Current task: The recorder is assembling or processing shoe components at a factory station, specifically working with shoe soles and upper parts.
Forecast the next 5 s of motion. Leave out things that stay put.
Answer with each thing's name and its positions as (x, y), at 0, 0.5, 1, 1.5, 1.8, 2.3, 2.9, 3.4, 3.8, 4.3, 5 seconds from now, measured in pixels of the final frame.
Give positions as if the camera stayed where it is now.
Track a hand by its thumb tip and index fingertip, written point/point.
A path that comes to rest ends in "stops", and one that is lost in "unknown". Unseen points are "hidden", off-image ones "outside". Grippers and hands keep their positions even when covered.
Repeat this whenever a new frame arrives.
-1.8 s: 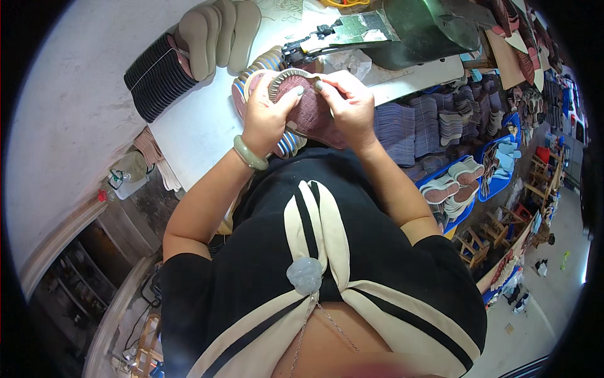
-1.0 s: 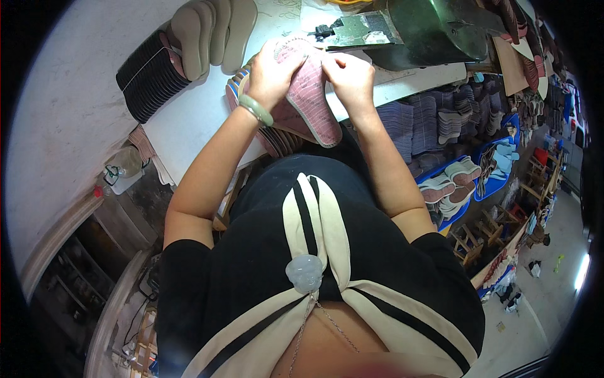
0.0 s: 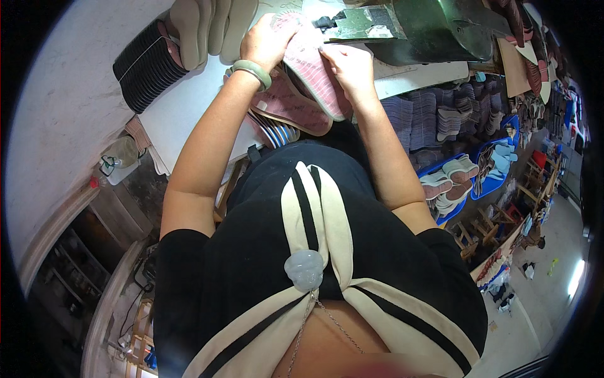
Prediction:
pink and taupe slipper sole: (311, 66) (243, 96) (187, 31) stops
pink and taupe slipper sole: (288, 105) (272, 121) (241, 100) (228, 113) (256, 100) (289, 41) (301, 30) (267, 44) (267, 83) (323, 87) (301, 43)
left hand: (297, 27)/(280, 20) (240, 49)/(238, 41) (193, 47)/(194, 38) (249, 102)/(253, 91) (267, 93)/(271, 83) (282, 31)/(285, 27) (318, 25)/(319, 1) (305, 28)/(310, 20) (299, 33)/(297, 21) (310, 21)/(311, 15) outside
right hand: (325, 48)/(323, 54) (262, 94)/(257, 91) (276, 101)/(265, 84) (275, 115)/(270, 83) (287, 90)/(284, 81) (312, 71)/(316, 40) (312, 54)/(300, 59) (313, 42)/(305, 55) (323, 55)/(313, 65) (321, 121)/(306, 119) (304, 68)/(294, 71)

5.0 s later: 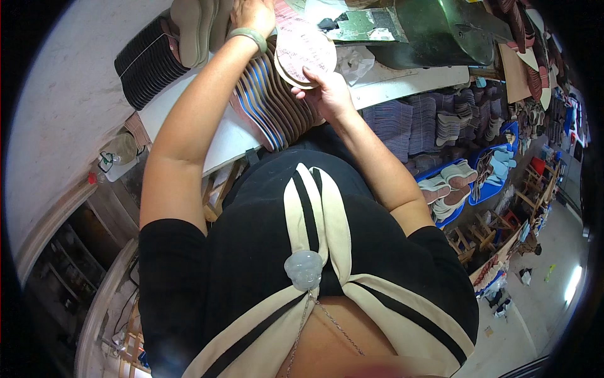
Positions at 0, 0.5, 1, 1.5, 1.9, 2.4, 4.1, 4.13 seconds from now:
pink and taupe slipper sole: (300, 43) (285, 43) (279, 57) (301, 76) (311, 52) (217, 90) (200, 117) (200, 117)
pink slipper sole with tan edging: (243, 113) (243, 113) (243, 113) (243, 113) (243, 113) (249, 136) (306, 43) (304, 43)
left hand: outside (297, 31)/(304, 19) (290, 33)/(280, 25) (308, 38)/(289, 20) (299, 19)/(303, 15) (226, 97)/(225, 89) (292, 27)/(295, 31) (292, 24)/(294, 28)
right hand: (303, 69)/(293, 72) (311, 41)/(297, 51) (311, 41)/(300, 56) (304, 87)/(295, 79) (331, 75)/(320, 71) (251, 123)/(246, 107) (341, 67)/(331, 63) (343, 72)/(327, 73)

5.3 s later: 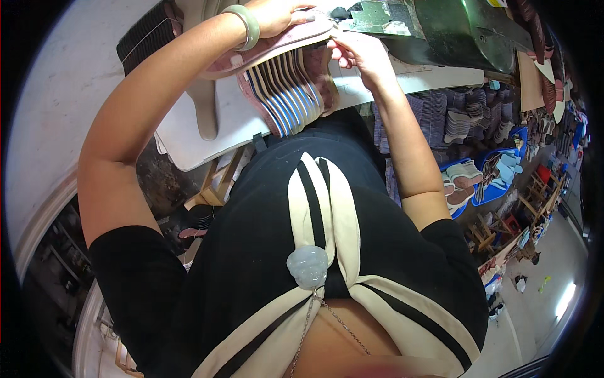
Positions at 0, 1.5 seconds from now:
pink slipper sole with tan edging: (267, 49) (303, 28)
left hand: (320, 14)/(321, 3) outside
right hand: (336, 36)/(329, 45) (310, 54)/(296, 60)

